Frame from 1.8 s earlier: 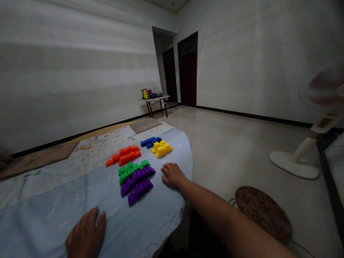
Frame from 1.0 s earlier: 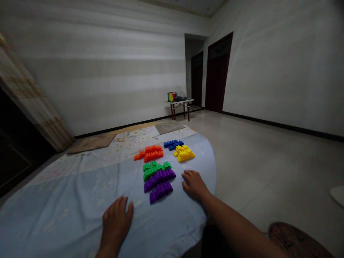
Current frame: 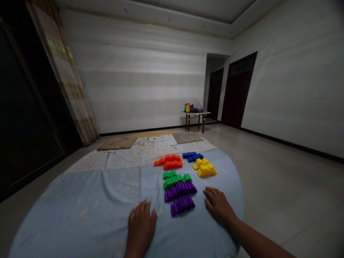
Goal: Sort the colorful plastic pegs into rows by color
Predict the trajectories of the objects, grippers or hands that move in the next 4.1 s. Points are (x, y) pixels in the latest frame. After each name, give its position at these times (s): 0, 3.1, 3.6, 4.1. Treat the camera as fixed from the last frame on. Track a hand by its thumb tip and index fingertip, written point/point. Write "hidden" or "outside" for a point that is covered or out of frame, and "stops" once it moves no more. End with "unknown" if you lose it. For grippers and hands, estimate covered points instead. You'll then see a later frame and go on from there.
right hand: (206, 201)/(203, 192) (208, 205)/(202, 196) (207, 205)/(202, 195) (213, 178)/(211, 175)

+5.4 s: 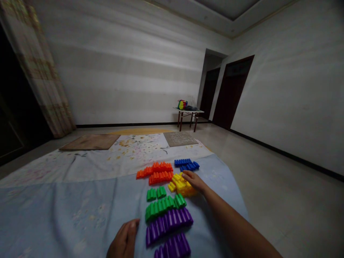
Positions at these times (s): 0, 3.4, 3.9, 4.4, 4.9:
pile of colorful plastic pegs: (169, 199) (145, 210) (147, 214) (135, 221) (134, 224)
left hand: (135, 225)/(139, 223) (117, 229)/(114, 217) (114, 229)/(112, 216) outside/(62, 253) (114, 253)/(113, 224)
right hand: (183, 174)/(182, 172) (131, 199)/(133, 187) (180, 184)/(180, 177) (138, 191)/(141, 181) (174, 221)/(170, 188)

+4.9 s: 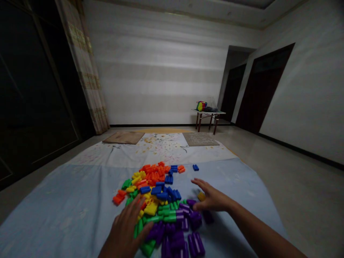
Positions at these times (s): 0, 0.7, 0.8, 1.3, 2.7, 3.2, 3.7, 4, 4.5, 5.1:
pile of colorful plastic pegs: (159, 205) (151, 197) (148, 194) (141, 203) (139, 211) (132, 211) (132, 215) (136, 214) (134, 214) (127, 211)
left hand: (144, 224)/(142, 201) (147, 227)/(149, 206) (139, 216)/(138, 200) (109, 197)/(103, 193) (99, 204)/(104, 193) (98, 205)/(103, 194) (95, 204)/(101, 194) (96, 203)/(102, 194) (99, 203)/(104, 194) (99, 203)/(105, 193)
right hand: (195, 211)/(190, 182) (161, 226)/(155, 193) (148, 216)/(145, 187) (153, 165)/(157, 160) (158, 175)/(162, 169) (138, 165)/(140, 163) (126, 177)/(127, 176) (167, 211)/(167, 183) (161, 250)/(156, 199) (135, 217)/(133, 185)

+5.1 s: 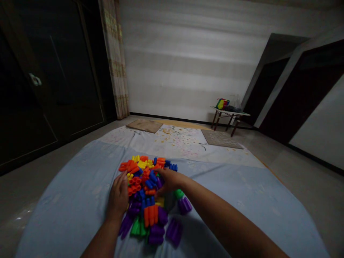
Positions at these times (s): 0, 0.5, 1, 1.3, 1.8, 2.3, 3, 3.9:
right hand: (156, 201)/(154, 171) (195, 187)/(196, 174) (194, 213)/(192, 191) (188, 251)/(183, 207) outside/(174, 228) (182, 229)/(170, 209) (165, 224)/(167, 184) (152, 238)/(149, 198)

